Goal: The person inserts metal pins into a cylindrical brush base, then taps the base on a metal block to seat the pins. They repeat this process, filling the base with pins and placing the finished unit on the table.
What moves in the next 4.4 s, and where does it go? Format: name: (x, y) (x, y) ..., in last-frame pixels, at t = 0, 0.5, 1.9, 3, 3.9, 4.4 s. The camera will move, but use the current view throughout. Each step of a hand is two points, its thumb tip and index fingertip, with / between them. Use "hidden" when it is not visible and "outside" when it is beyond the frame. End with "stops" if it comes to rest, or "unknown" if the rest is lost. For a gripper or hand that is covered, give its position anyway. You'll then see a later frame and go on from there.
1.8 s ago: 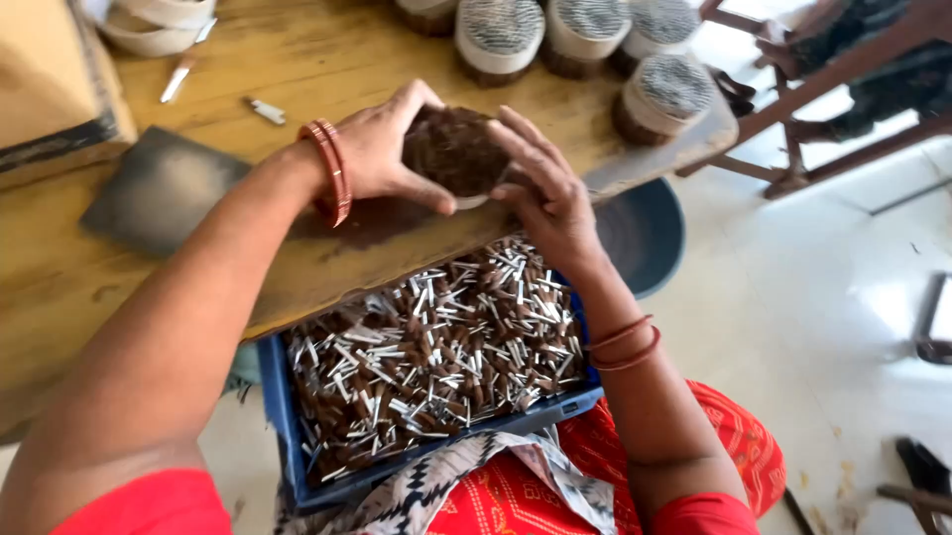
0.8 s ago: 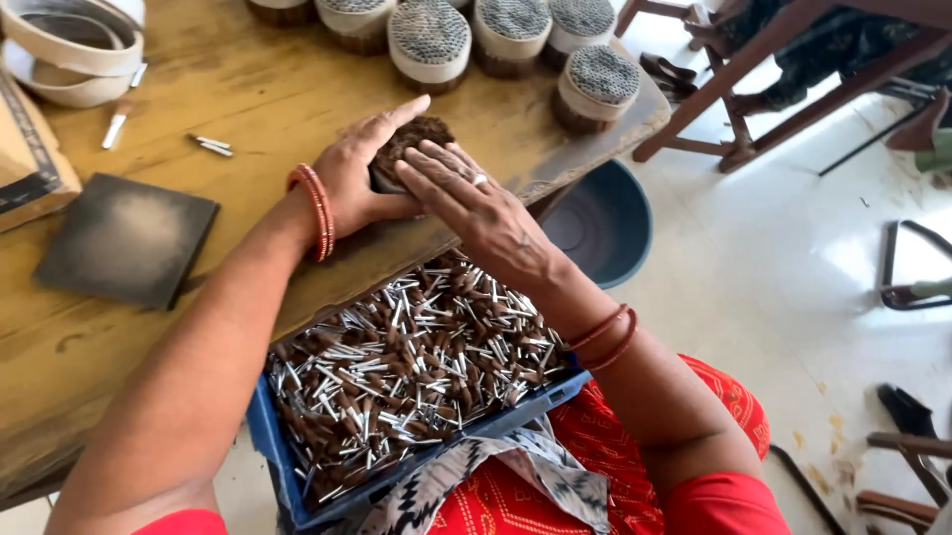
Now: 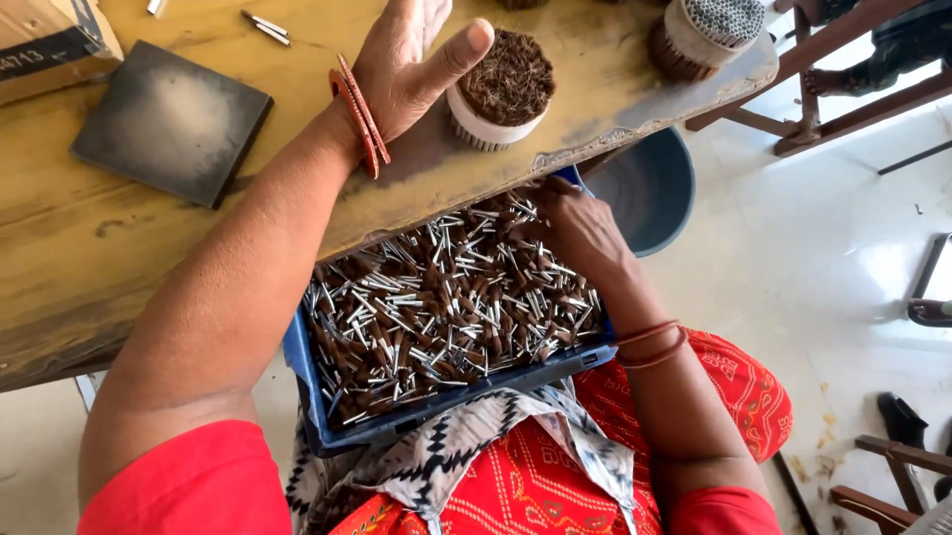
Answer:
small bunch of bristle-tipped metal pins: hidden (520, 244) (494, 267) (500, 232) (522, 260) (504, 264)
right hand: (521, 226)/(522, 195) (519, 261)/(527, 256) (531, 272)/(527, 248) (549, 261)/(551, 247) (547, 272)/(526, 239) (517, 287)/(514, 262)

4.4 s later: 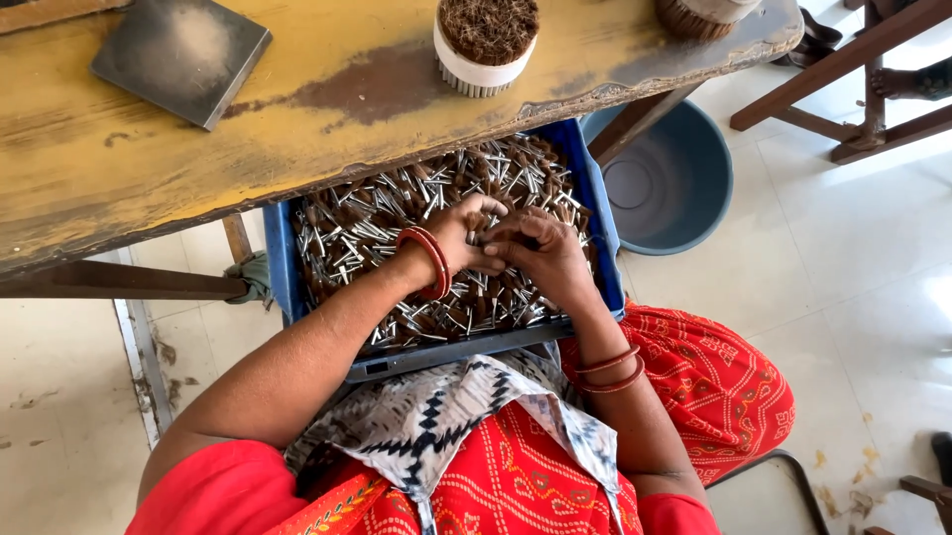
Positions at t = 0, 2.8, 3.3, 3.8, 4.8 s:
white-banded bundle of brown bristle pins: (486, 39) (486, 39) (486, 39) (486, 39) (504, 77)
small bunch of bristle-tipped metal pins: (482, 232) hidden hidden hidden (501, 103)
right hand: (490, 253)/(489, 228) (519, 212)/(520, 200) (523, 215)/(522, 207) (526, 209)/(523, 201) (506, 92)/(500, 83)

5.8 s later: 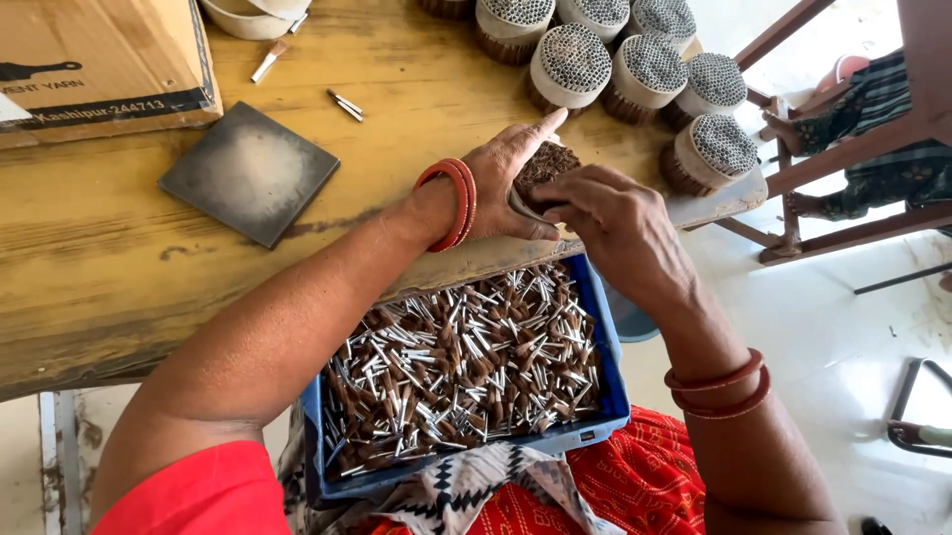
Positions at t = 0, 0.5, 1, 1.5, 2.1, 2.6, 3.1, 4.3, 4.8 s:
left hand: (553, 246)/(560, 105) (554, 229)/(526, 83) (523, 213)/(517, 120) (511, 226)/(519, 134) (544, 236)/(556, 131) (543, 233)/(553, 127) (545, 246)/(543, 85) (556, 238)/(540, 75) (546, 234)/(519, 75)
right hand: (556, 212)/(543, 197) (525, 244)/(557, 130) (540, 222)/(541, 119) (541, 243)/(557, 142) (548, 231)/(549, 173) (552, 223)/(538, 181) (528, 228)/(565, 116) (522, 251)/(550, 125) (520, 239)/(569, 103)

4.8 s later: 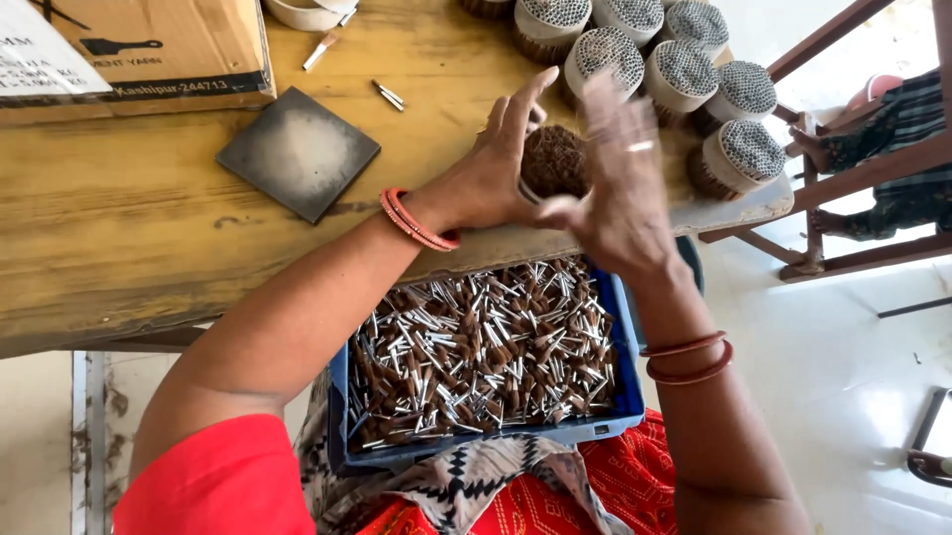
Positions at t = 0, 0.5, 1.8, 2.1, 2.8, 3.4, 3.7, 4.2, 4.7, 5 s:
white-banded bundle of brown bristle pins: (553, 166) (556, 176) (526, 167) (527, 177) (539, 160) (535, 162) (533, 170) (528, 188) (368, 144) (425, 175)
left hand: (566, 224)/(547, 66) (547, 226)/(560, 108) (481, 201)/(503, 136) (476, 206)/(528, 122) (501, 197)/(530, 112) (505, 196)/(504, 120) (494, 222)/(521, 128) (536, 235)/(517, 138) (405, 175)/(340, 113) (461, 234)/(394, 132)
right hand: (543, 220)/(595, 94) (572, 218)/(603, 103) (525, 219)/(533, 134) (528, 231)/(545, 124) (542, 216)/(555, 124) (548, 210)/(560, 128) (535, 231)/(553, 129) (564, 244)/(587, 171) (633, 311)/(640, 287) (618, 318)/(619, 291)

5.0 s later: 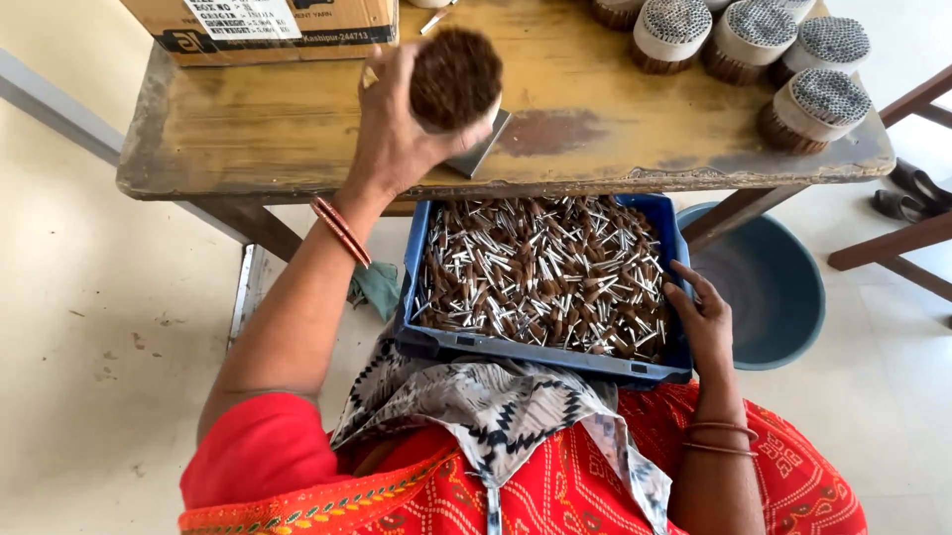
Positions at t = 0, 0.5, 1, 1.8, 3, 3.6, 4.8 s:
white-banded bundle of brown bristle pins: (455, 85) (444, 92) (446, 63) (450, 120) (446, 103) (443, 95) (443, 82)
left hand: (481, 137)/(436, 51) (474, 119)/(420, 57) (466, 116)/(429, 25) (472, 163)/(435, 76) (467, 153)/(411, 58) (471, 139)/(409, 53) (469, 129)/(420, 56)

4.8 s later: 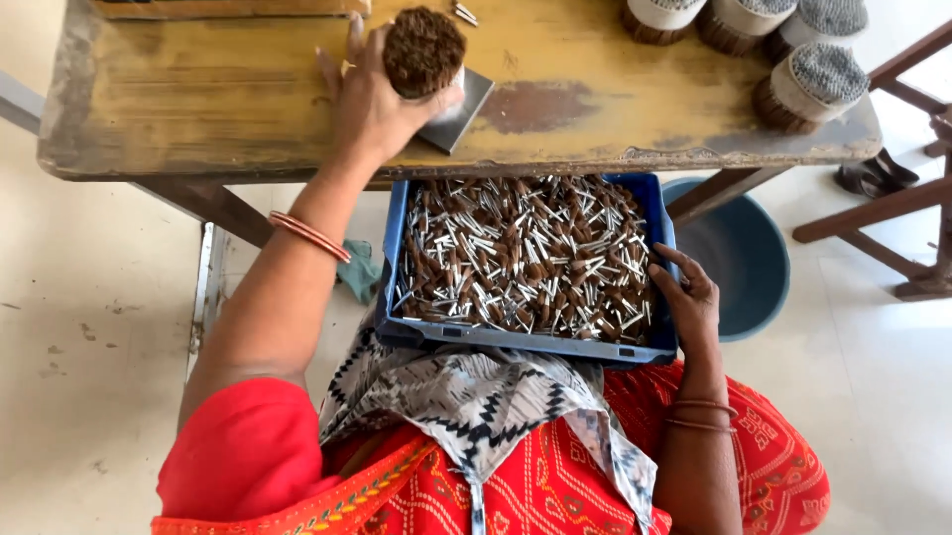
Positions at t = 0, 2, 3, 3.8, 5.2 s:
white-banded bundle of brown bristle pins: (425, 58) outside stops
right hand: (651, 276)/(657, 253) (656, 277)/(665, 253) (650, 279)/(652, 262) (651, 268)/(664, 239) (549, 265)/(551, 243)

